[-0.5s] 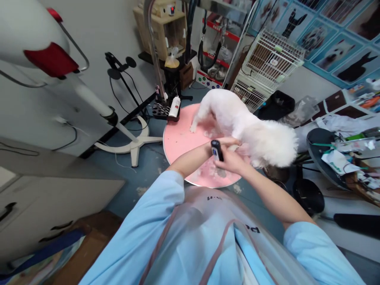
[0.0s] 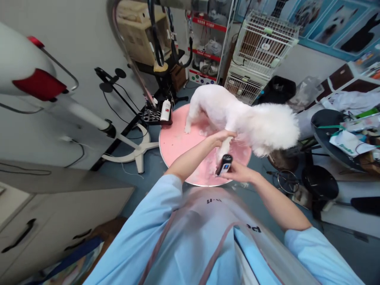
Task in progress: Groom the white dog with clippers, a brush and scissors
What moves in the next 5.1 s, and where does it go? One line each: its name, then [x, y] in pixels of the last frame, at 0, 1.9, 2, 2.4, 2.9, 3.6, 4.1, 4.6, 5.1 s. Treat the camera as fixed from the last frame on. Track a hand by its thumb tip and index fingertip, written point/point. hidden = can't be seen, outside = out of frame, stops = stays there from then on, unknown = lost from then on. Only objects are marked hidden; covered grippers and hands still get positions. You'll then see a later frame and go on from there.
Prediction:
black electric clippers: [224, 165] [233, 160] [227, 160] [214, 163] [233, 152] [229, 156] [232, 158] [236, 159] [232, 154]
white dog: [240, 119] hidden hidden hidden [202, 125] [209, 129] [228, 129] [232, 126] [226, 125]
right hand: [221, 169]/[221, 161] [231, 163]/[225, 158] [225, 162]/[220, 158] [216, 163]/[213, 161] [230, 152]/[227, 152] [229, 150]/[227, 152] [232, 155]/[233, 157] [237, 160]/[232, 158] [236, 152]/[232, 149]

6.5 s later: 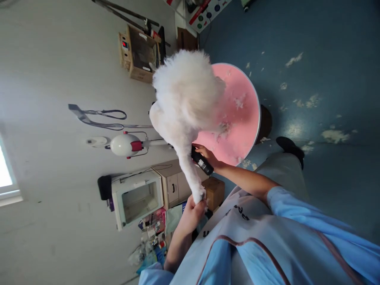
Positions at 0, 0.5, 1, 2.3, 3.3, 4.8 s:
black electric clippers: [201, 162] [199, 159] [220, 129] [209, 144] [168, 137] [183, 136]
white dog: [181, 103] [182, 101] [178, 101] [187, 108] [166, 125] hidden
left hand: [209, 200]/[203, 201] [207, 202]/[201, 204] [212, 197]/[207, 197] [218, 195]/[218, 191] [238, 171]/[238, 165] unknown
right hand: [194, 163]/[194, 153] [194, 161]/[193, 153] [209, 132]/[211, 131] [205, 147]/[208, 150] [172, 145]/[173, 137] [191, 142]/[189, 137]

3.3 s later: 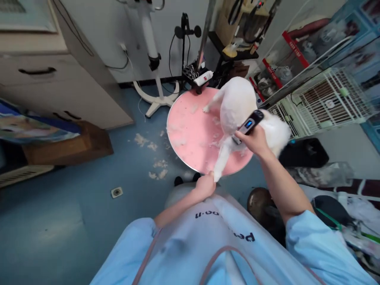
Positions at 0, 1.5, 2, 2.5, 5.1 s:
black electric clippers: [248, 126] [223, 123] [222, 131] [213, 152] [210, 106]
white dog: [246, 115] hidden hidden [242, 119] [230, 100]
right hand: [239, 129]/[243, 127] [214, 129]/[224, 129] [213, 139]/[221, 136] [209, 153]/[215, 153] [209, 104]/[213, 98]

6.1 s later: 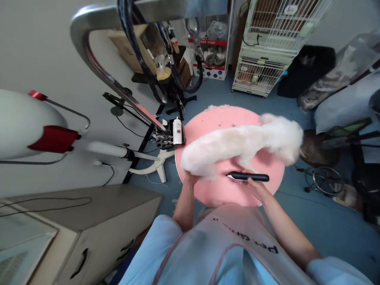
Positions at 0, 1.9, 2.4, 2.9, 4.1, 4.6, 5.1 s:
black electric clippers: [248, 177] [218, 167] [218, 179] [230, 176] [226, 161] [218, 173] [240, 172]
white dog: [239, 144] hidden [246, 139] [256, 150] hidden [282, 166] [239, 149]
right hand: [245, 177]/[243, 172] [211, 171]/[211, 169] [214, 176]/[212, 179] [223, 175]/[223, 175] [223, 162]/[224, 163] [215, 179]/[212, 174] [230, 181]/[231, 173]

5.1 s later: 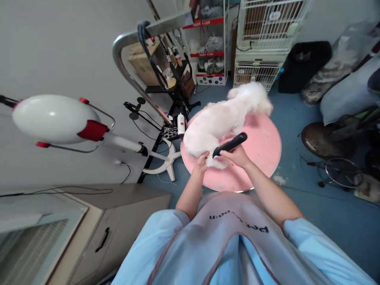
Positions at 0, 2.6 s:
black electric clippers: [229, 145] [197, 174]
left hand: [210, 149]/[212, 149] [185, 149]/[195, 146]
right hand: [221, 152]/[222, 147] [190, 176]/[193, 168]

